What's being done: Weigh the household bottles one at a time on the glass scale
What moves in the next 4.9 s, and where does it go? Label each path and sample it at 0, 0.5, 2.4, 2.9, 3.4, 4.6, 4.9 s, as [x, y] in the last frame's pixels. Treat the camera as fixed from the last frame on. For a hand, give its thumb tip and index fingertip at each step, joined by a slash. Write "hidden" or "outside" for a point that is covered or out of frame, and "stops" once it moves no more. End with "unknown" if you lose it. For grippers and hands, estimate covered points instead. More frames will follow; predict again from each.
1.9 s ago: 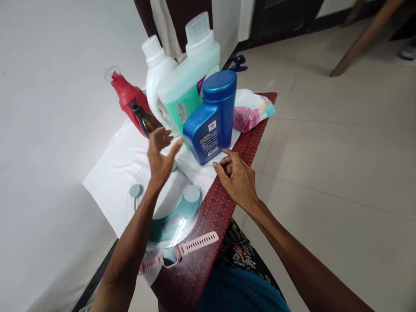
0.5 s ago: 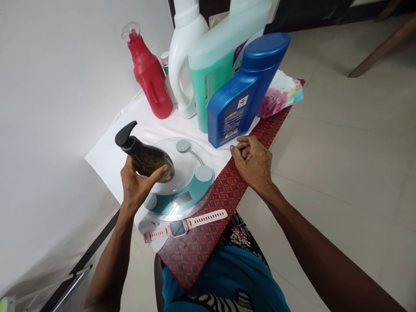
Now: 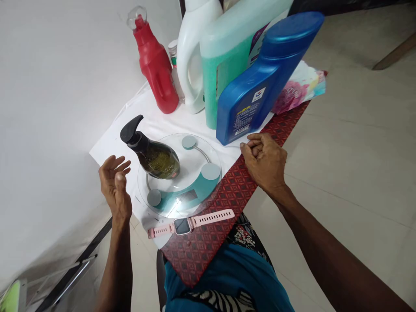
dark olive pump bottle: [156, 158] [117, 141] [113, 143] stops
red detergent bottle: [156, 68] [156, 68] hidden [140, 110] [109, 121] [153, 143] [153, 143]
left hand: [121, 171]/[116, 157] [140, 145]/[127, 143] unknown
right hand: [240, 145]/[244, 140] [240, 145]/[245, 142] [243, 145]/[245, 142] [243, 147]/[246, 144] [241, 148]/[244, 145] [244, 149]/[247, 147] [226, 178]/[232, 171]

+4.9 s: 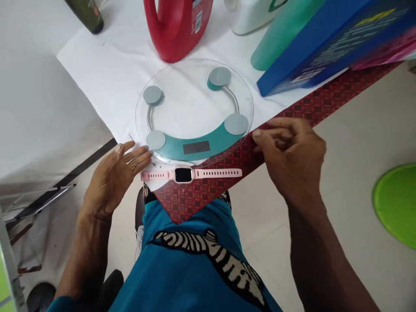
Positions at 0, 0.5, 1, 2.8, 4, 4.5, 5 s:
round glass scale: [194, 111] [194, 111] [190, 108] [205, 114] [206, 114] stops
left hand: [124, 142]/[135, 147] [129, 131]/[139, 139] [138, 130]/[143, 135] [176, 138]/[164, 138] [176, 139]/[167, 138] [177, 138]/[168, 142] [180, 140]/[168, 142]
right hand: [257, 131]/[268, 124] [220, 148]/[234, 130] [198, 161]/[196, 153] [221, 163]/[279, 137] [227, 144]/[212, 147] [231, 143]/[215, 145] [234, 142]/[217, 150]

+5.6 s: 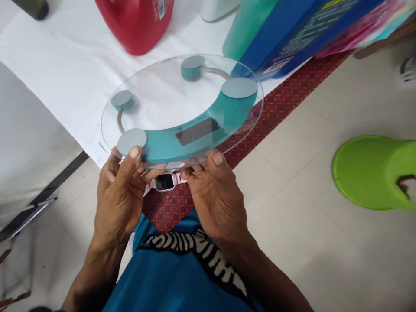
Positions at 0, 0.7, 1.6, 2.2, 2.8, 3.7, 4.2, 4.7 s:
red detergent bottle: [135, 23] [135, 23] [135, 23] [135, 23] [135, 23] outside hidden outside
round glass scale: [182, 113] [180, 111] [172, 108] [179, 120] stops
left hand: [144, 145]/[138, 151] [147, 146]/[140, 149] [140, 144]/[133, 147] [116, 153]/[126, 160] outside unknown
right hand: [209, 148]/[194, 150] [209, 149]/[204, 157] [195, 159]/[190, 162] [211, 170]/[205, 156] [278, 104]/[249, 130] [258, 99]/[245, 131] unknown

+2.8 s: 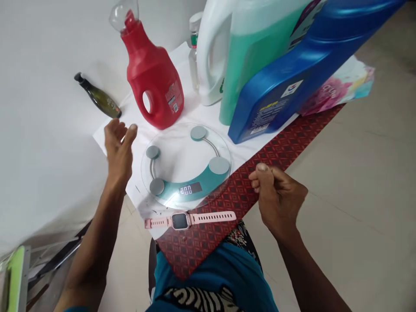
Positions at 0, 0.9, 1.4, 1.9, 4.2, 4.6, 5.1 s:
red detergent bottle: [153, 76] [153, 104] [153, 127] [158, 133] [83, 91] [69, 118] [88, 107]
right hand: [259, 163]/[248, 180] [248, 157]/[247, 180] unknown

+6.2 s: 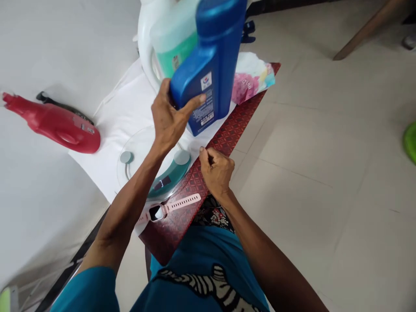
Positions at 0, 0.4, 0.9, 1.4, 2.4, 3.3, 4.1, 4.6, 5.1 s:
blue plastic bottle: [209, 69] [114, 115] [118, 136] [120, 138] hidden [77, 101] stops
white detergent bottle: [150, 43] [150, 43] [150, 43] [150, 43] [150, 43] [149, 35] [99, 114] [117, 118] [113, 118]
left hand: [209, 92]/[181, 92] [125, 138]/[98, 140] [128, 154]/[110, 154] [133, 170]/[102, 155] unknown

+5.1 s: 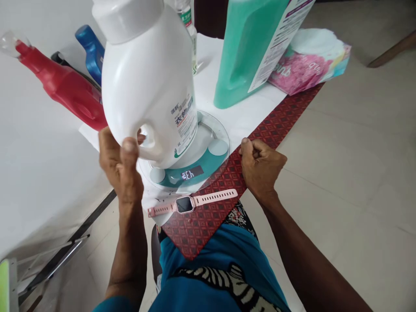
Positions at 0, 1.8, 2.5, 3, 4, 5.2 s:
white detergent bottle: [150, 87] [108, 52] stops
small clear bottle with green label: [189, 36] [189, 36] [181, 38] [163, 101] [174, 124] [113, 80]
right hand: [244, 139]/[244, 159] [250, 135]/[255, 158] [254, 133]/[257, 155] [250, 137]/[251, 158] [246, 139]/[245, 159] [251, 135]/[256, 158]

